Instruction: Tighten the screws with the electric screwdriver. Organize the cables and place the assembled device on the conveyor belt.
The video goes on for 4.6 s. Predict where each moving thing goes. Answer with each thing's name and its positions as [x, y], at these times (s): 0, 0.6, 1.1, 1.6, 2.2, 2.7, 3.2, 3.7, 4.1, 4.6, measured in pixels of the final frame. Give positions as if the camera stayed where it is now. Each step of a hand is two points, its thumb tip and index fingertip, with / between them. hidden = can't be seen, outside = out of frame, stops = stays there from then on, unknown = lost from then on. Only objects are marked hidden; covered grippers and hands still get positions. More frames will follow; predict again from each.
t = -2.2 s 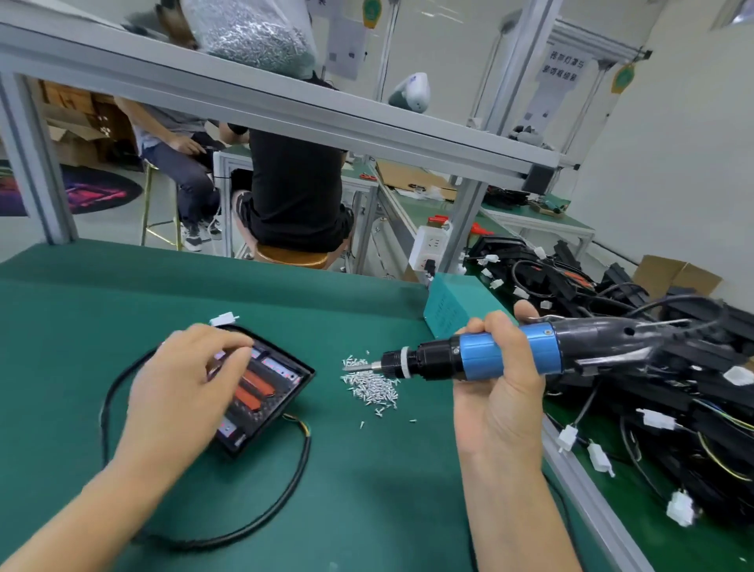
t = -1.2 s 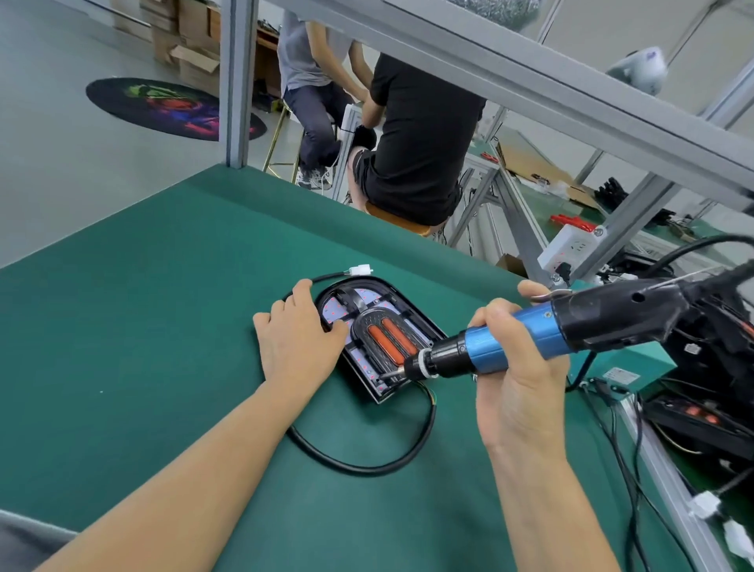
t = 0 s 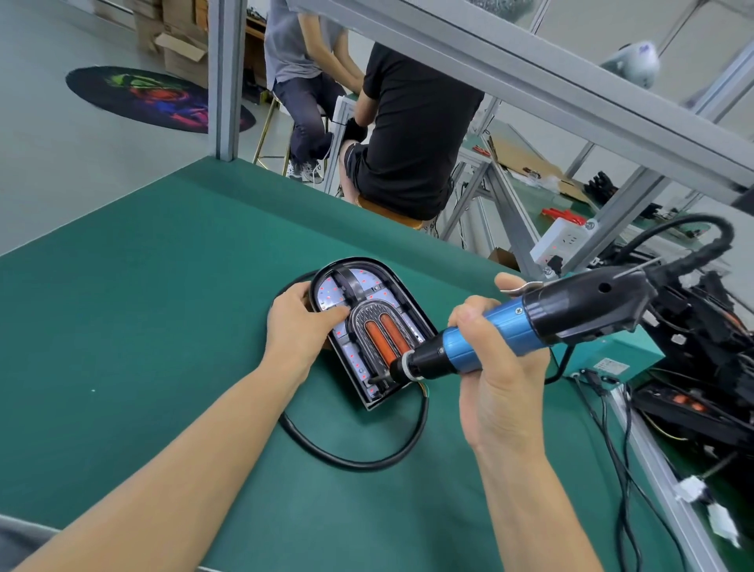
blue and black electric screwdriver: [514, 327] [509, 318] [518, 316] [524, 317] outside [738, 395] [585, 409] [565, 416] [573, 407] [573, 407]
left hand: [347, 311]/[341, 290] [344, 311]/[336, 291] [344, 310]/[335, 291] [344, 309]/[333, 290] [343, 309]/[333, 288] [340, 308]/[330, 290] [340, 307]/[333, 290] [339, 309]/[332, 290] [341, 310]/[334, 289] [319, 286]/[306, 270]
right hand: [457, 309]/[497, 278] [442, 307]/[483, 281] [437, 304]/[483, 299] [441, 303]/[484, 277] [681, 295]/[727, 292] [660, 372]/[691, 379] [543, 370]/[583, 383] [566, 394]/[537, 366] [452, 325]/[463, 315] [403, 340]/[400, 347]

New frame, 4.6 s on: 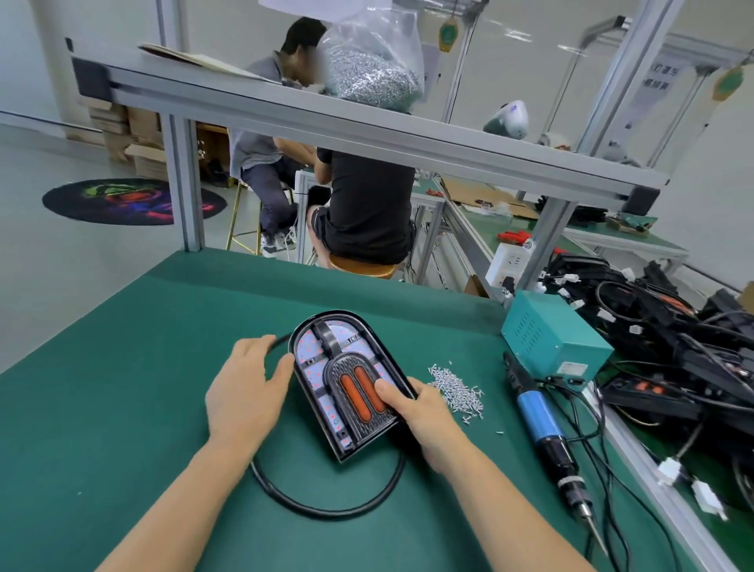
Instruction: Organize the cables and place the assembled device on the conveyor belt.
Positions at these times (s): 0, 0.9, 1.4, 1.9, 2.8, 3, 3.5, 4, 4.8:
black tail light assembly with orange strips and cable: [350, 382] [353, 384] [340, 373] [340, 370] [378, 350] [389, 357] [409, 360] [468, 329] [545, 364]
left hand: [285, 350]/[272, 338] [267, 347]/[283, 328] [314, 314]/[319, 312] [316, 295]/[327, 300] [369, 265]/[377, 279] [389, 272]/[396, 291] [405, 273]/[410, 293] [385, 301]/[414, 310] [516, 344]/[519, 298]
right hand: [370, 384]/[371, 392] [372, 389]/[374, 388] [368, 384]/[370, 375] [374, 366]/[373, 372] [418, 340]/[424, 295] [418, 366]/[441, 308] [453, 346]/[456, 307] [509, 328]/[518, 298] [601, 368]/[640, 333]

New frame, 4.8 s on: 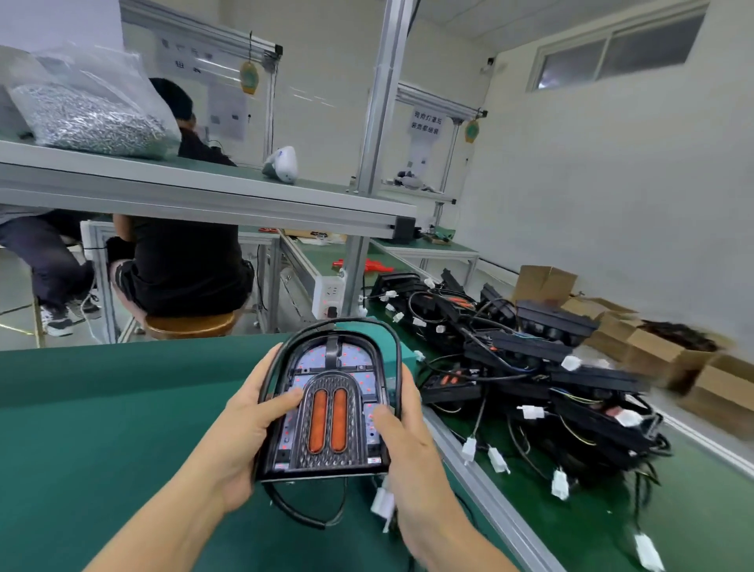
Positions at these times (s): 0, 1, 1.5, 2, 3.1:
black tail light assembly with orange strips and cable: [331, 405] [643, 408] [655, 353] [629, 354] [615, 355]
left hand: [305, 391]/[299, 343] [600, 384]/[595, 355] [634, 374]/[565, 313] [618, 373]/[569, 307] [574, 396]/[584, 339]
right hand: [372, 395]/[401, 351] [706, 428]/[707, 380] unknown

